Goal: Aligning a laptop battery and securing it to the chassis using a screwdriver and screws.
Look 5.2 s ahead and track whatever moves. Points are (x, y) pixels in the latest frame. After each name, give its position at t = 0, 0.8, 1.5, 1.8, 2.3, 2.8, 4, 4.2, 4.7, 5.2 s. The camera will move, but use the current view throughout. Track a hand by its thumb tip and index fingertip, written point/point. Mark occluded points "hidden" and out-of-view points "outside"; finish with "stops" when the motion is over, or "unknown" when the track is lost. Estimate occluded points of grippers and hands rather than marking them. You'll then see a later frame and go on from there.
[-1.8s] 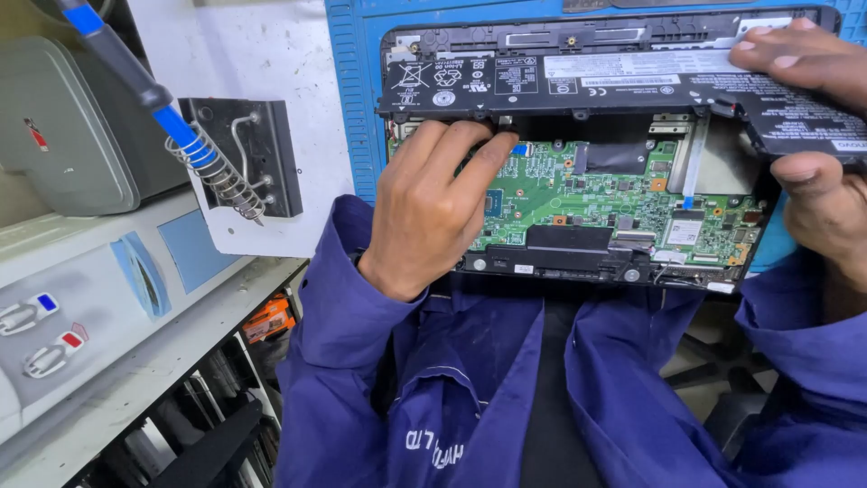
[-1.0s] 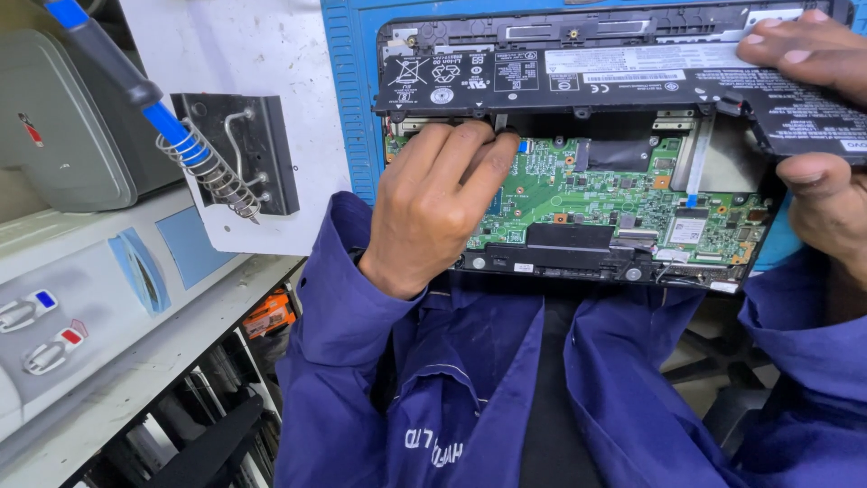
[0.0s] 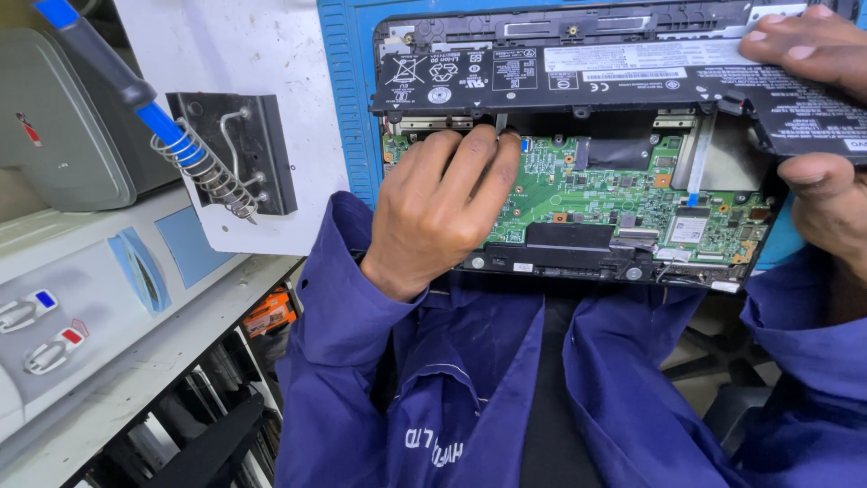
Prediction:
black laptop battery with white label: (623, 77) (620, 78) (619, 81) (617, 82) (616, 82) (613, 84) (590, 99) (581, 100) (587, 100) (621, 113)
left hand: (498, 132)/(509, 142) (493, 135)/(511, 141) (495, 137)/(512, 143) (495, 138)/(512, 143) (495, 144)/(507, 148) (498, 156)/(527, 149) (406, 152)/(404, 120) (395, 150)/(400, 126) (659, 210)/(669, 198) (666, 199)/(687, 198)
right hand: (796, 189)/(782, 59) (810, 186)/(782, 55) (792, 183)/(782, 63) (783, 180)/(773, 61) (784, 185)/(776, 62) (767, 175)/(754, 74) (701, 210)/(716, 124) (688, 210)/(697, 134) (745, 195)/(720, 110) (729, 186)/(727, 110)

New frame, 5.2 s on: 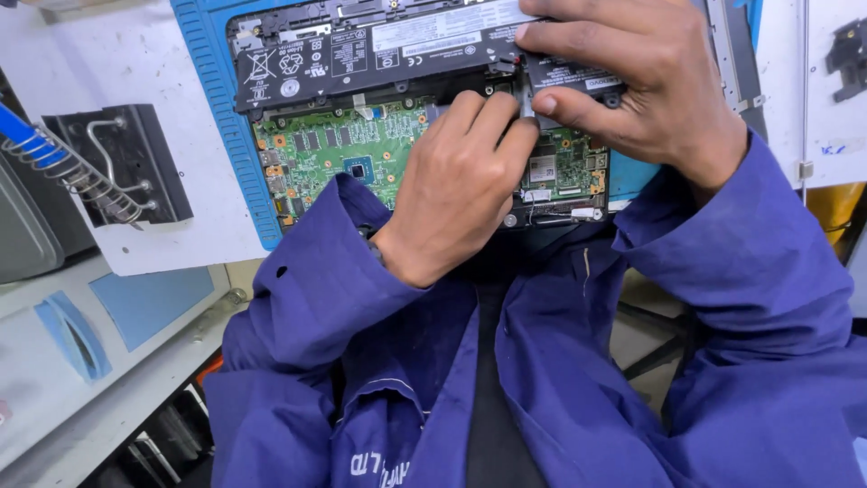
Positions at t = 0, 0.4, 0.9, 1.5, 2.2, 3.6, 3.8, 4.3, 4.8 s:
black laptop battery with white label: (431, 52) (439, 52) (457, 38) (465, 38) stops
left hand: (503, 132)/(520, 128) (499, 134)/(519, 131) (527, 126)/(516, 123) (536, 127)/(520, 127) (553, 123)/(529, 124) (546, 116)/(532, 132) (545, 115)/(534, 127) (551, 117)/(528, 128) (548, 119)/(537, 131)

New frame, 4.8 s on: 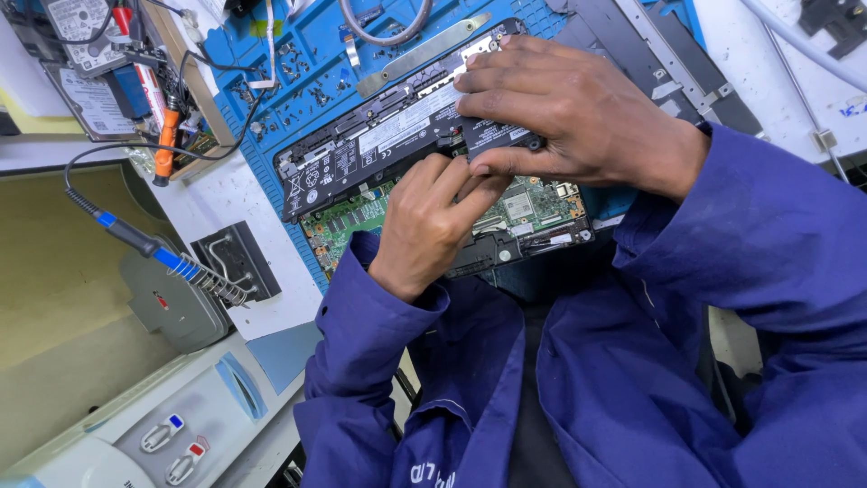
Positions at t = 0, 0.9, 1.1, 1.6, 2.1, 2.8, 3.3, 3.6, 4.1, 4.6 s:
left hand: (496, 170)/(489, 183) (492, 169)/(486, 174) (495, 169)/(480, 190) (498, 170)/(480, 188) (496, 178)/(484, 186) (482, 180)/(488, 175) (485, 180)/(488, 177) (491, 181)/(484, 175) (474, 229)/(461, 204) (307, 248)/(263, 217)
right hand: (479, 168)/(460, 108) (480, 168)/(457, 109) (479, 170)/(457, 109) (478, 171)/(457, 109) (478, 172)/(460, 109) (478, 175)/(460, 112) (477, 174)/(461, 114) (477, 174)/(460, 114) (482, 173)/(459, 109) (503, 191)/(459, 123)

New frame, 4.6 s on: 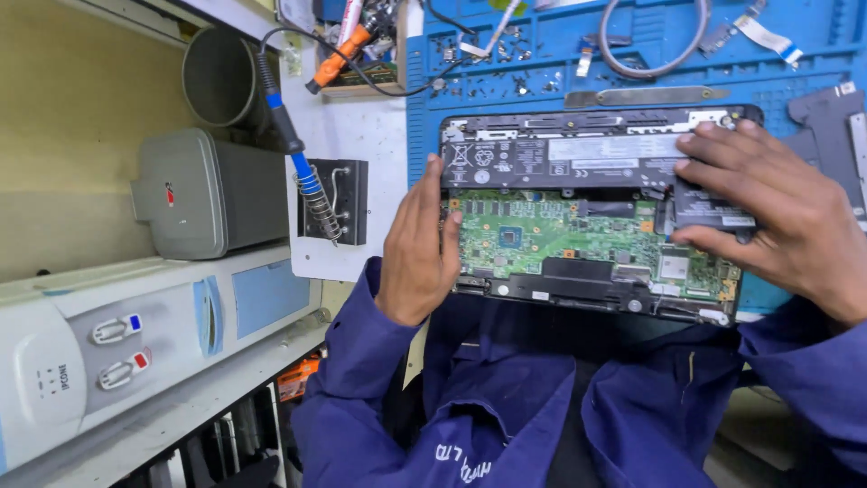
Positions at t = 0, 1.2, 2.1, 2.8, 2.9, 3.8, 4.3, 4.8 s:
black laptop battery with white label: (593, 163) (577, 166) (567, 160) stops
left hand: (453, 213)/(437, 165) (446, 206)/(432, 165) (458, 203)/(438, 156) (479, 213)/(472, 188) (479, 218)/(474, 189) (491, 251)/(465, 179) (509, 294)/(488, 220) (678, 370)/(693, 323)
right hand: (679, 244)/(677, 167) (677, 235)/(699, 208) (695, 213)/(687, 203) (744, 231)/(723, 214) (839, 218)/(825, 197) outside outside outside

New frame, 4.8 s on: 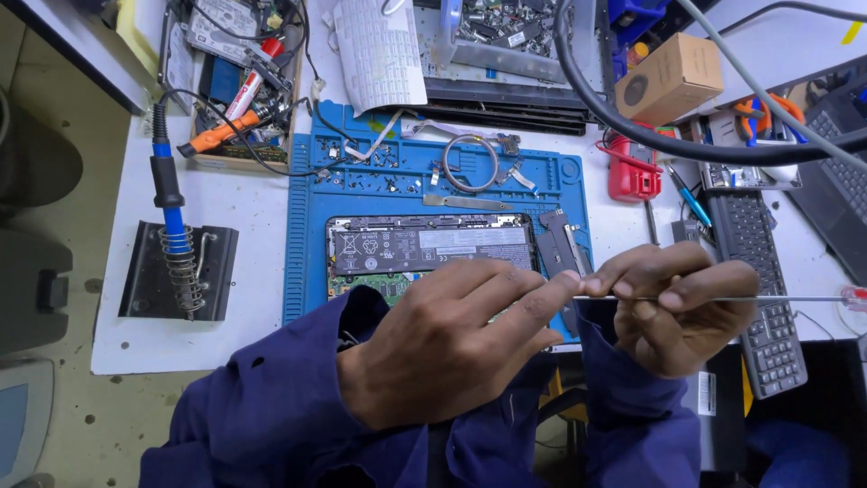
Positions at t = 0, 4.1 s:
long screwdriver with red handle: (745, 298) (650, 308)
left hand: (561, 331)/(573, 285) (449, 281)/(439, 278)
right hand: (640, 297)/(678, 302) (690, 311)/(670, 312)

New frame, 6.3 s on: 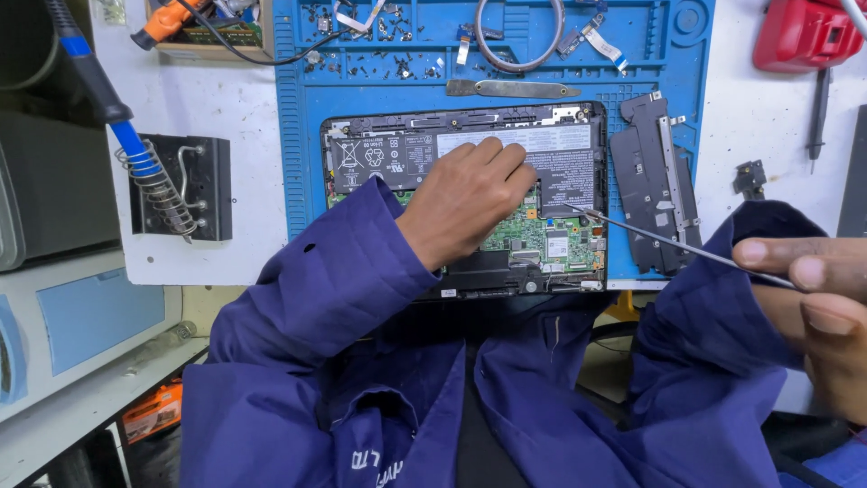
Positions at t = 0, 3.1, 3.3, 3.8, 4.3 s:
long screwdriver with red handle: hidden hidden (762, 200) (761, 198) (719, 210)
left hand: (486, 183)/(519, 173) (483, 175)/(509, 162) (481, 164)/(504, 166) stops

